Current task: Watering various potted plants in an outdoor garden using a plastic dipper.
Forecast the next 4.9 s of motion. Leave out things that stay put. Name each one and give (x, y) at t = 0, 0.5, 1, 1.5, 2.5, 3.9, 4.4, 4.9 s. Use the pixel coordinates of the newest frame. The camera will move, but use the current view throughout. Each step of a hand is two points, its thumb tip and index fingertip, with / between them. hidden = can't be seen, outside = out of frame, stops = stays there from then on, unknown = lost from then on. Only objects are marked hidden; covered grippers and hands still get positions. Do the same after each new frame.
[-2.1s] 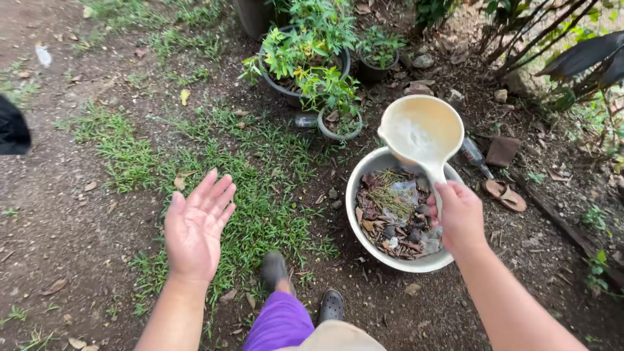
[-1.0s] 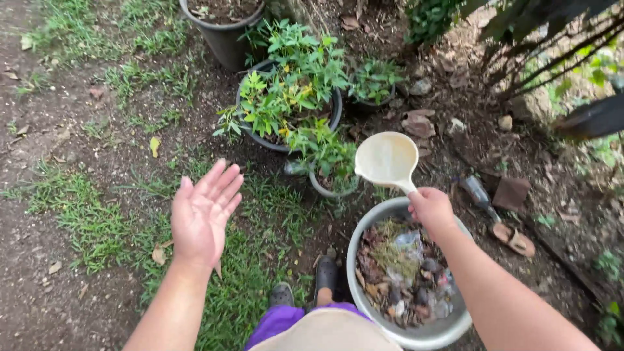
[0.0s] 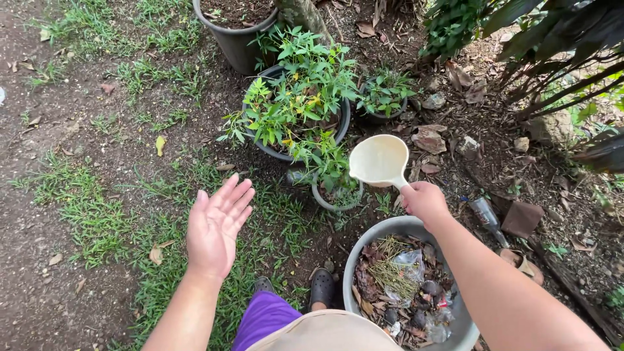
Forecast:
cream plastic dipper: (380, 163) (383, 159) (378, 143) (369, 124) (350, 73) (315, 53) (293, 41) (299, 39)
left hand: (200, 192)/(238, 176) (210, 179)/(247, 165) (212, 168)/(249, 156) (199, 153)/(237, 141) (138, 47)/(184, 48) (112, 74)/(161, 67) (149, 58)/(185, 37) unknown
right hand: (404, 190)/(402, 196) (403, 186)/(402, 193) (400, 179)/(396, 183) (398, 162)/(391, 166) (366, 97)/(365, 107) (337, 76)/(339, 89) (314, 64)/(320, 79) (321, 63)/(327, 74)

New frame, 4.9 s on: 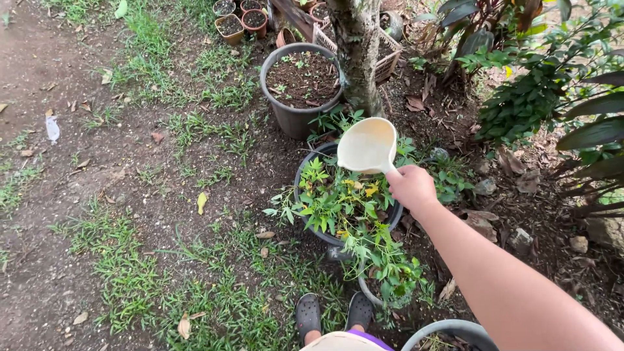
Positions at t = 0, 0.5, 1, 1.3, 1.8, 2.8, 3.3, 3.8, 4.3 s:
cream plastic dipper: (369, 148) (374, 151) (378, 161) (380, 173) (384, 176) (387, 135) (404, 136) (414, 126) (439, 151)
right hand: (389, 174)/(391, 181) (395, 179)/(397, 188) (399, 193)/(404, 194) (403, 206)/(407, 205) (405, 209)/(409, 210) (404, 165)/(404, 172) (418, 164)/(420, 169) (431, 154)/(427, 161) (449, 174)/(449, 184)

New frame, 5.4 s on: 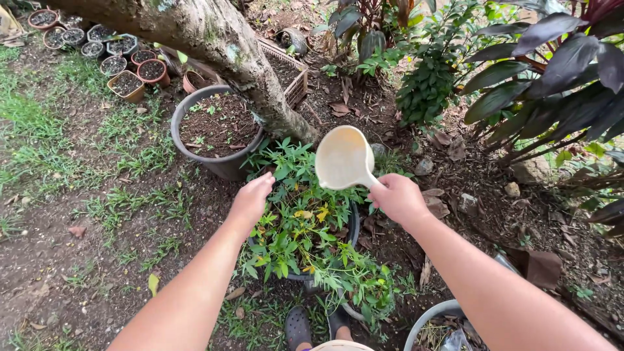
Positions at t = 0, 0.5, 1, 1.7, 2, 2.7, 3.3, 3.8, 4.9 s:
cream plastic dipper: (346, 161) (317, 130) (328, 116) (333, 115) (329, 116) (380, 121) (468, 240) outside hidden
left hand: (262, 176)/(268, 174) (294, 186)/(300, 166) (296, 170)/(300, 143) (303, 176)/(315, 146) (310, 170)/(318, 143) (301, 168)/(294, 134) (279, 199)/(280, 181) (302, 215)/(328, 211) outside
right hand: (373, 188)/(373, 194) (360, 171)/(360, 160) (366, 154)/(367, 151) (369, 165)/(373, 152) (368, 167)/(370, 153) (398, 171)/(398, 163) (473, 292)/(470, 284) outside unknown

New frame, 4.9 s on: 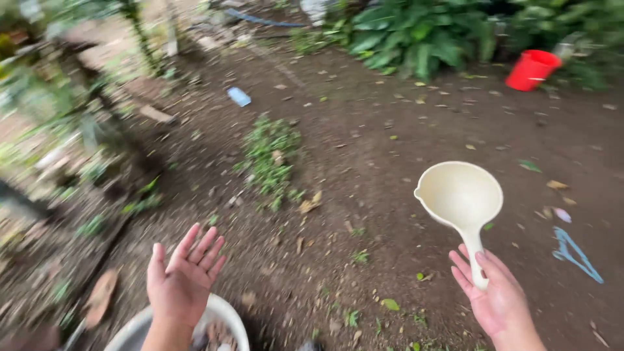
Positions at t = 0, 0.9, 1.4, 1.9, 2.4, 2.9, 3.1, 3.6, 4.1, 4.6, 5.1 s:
cream plastic dipper: (460, 203) (546, 168) (567, 130) (579, 104) (619, 87) (623, 74) outside outside outside (604, 77) (570, 77)
left hand: (154, 247)/(199, 228) (372, 77)/(391, 90) (423, 48)/(435, 63) (470, 7)/(482, 21) (491, 6)/(502, 18) (499, 9)/(511, 20) (509, 2)/(520, 14) outside/(536, 10) (535, 7)/(543, 17) (555, 19)/(559, 30) (546, 27)/(549, 36)
right hand: (481, 257)/(469, 245) (522, 207)/(529, 205) (541, 155)/(553, 162) (551, 126)/(558, 133) (589, 113)/(600, 117) (592, 100)/(600, 104) (597, 87)/(610, 92) (611, 90)/(622, 95) (606, 84)/(615, 88) (598, 88)/(602, 93) (575, 84)/(575, 88)

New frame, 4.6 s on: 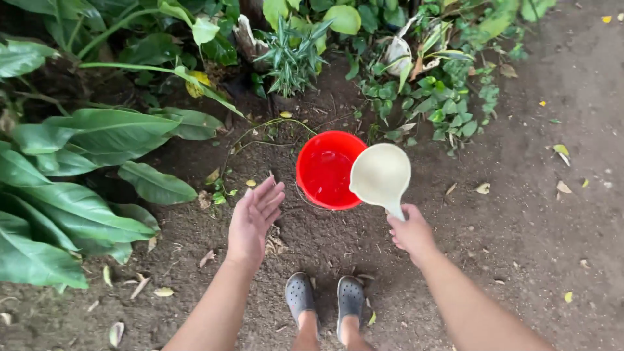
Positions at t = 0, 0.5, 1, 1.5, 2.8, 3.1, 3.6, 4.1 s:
cream plastic dipper: (381, 178) (331, 135) (313, 128) (293, 113) outside outside hidden hidden
left hand: (244, 187)/(269, 176) (244, 152)/(262, 143) (247, 153)/(262, 145) (270, 166)/(276, 164) outside outside outside unknown
right hand: (389, 218)/(395, 211) (346, 152)/(347, 149) (328, 144)/(332, 141) (332, 149)/(327, 139) outside outside outside unknown

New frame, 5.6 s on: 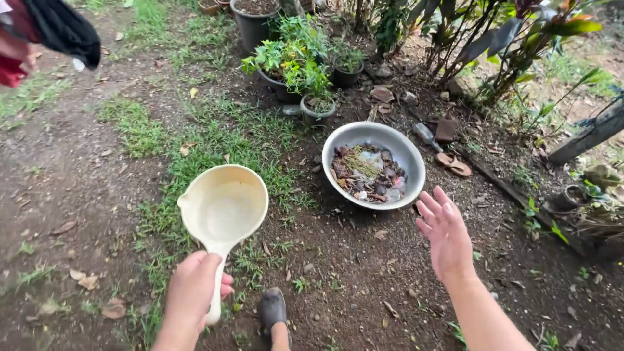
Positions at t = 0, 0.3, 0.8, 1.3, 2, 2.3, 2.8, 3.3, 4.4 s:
cream plastic dipper: (223, 212) (226, 146) (252, 74) (294, 11) outside outside outside outside outside
left hand: (216, 258)/(225, 265) (215, 182)/(222, 190) (242, 98)/(247, 107) (287, 29)/(290, 39) outside outside outside outside outside
right hand: (445, 207)/(436, 190) (420, 154)/(420, 145) (410, 90)/(403, 89) outside/(404, 6) outside outside outside outside outside

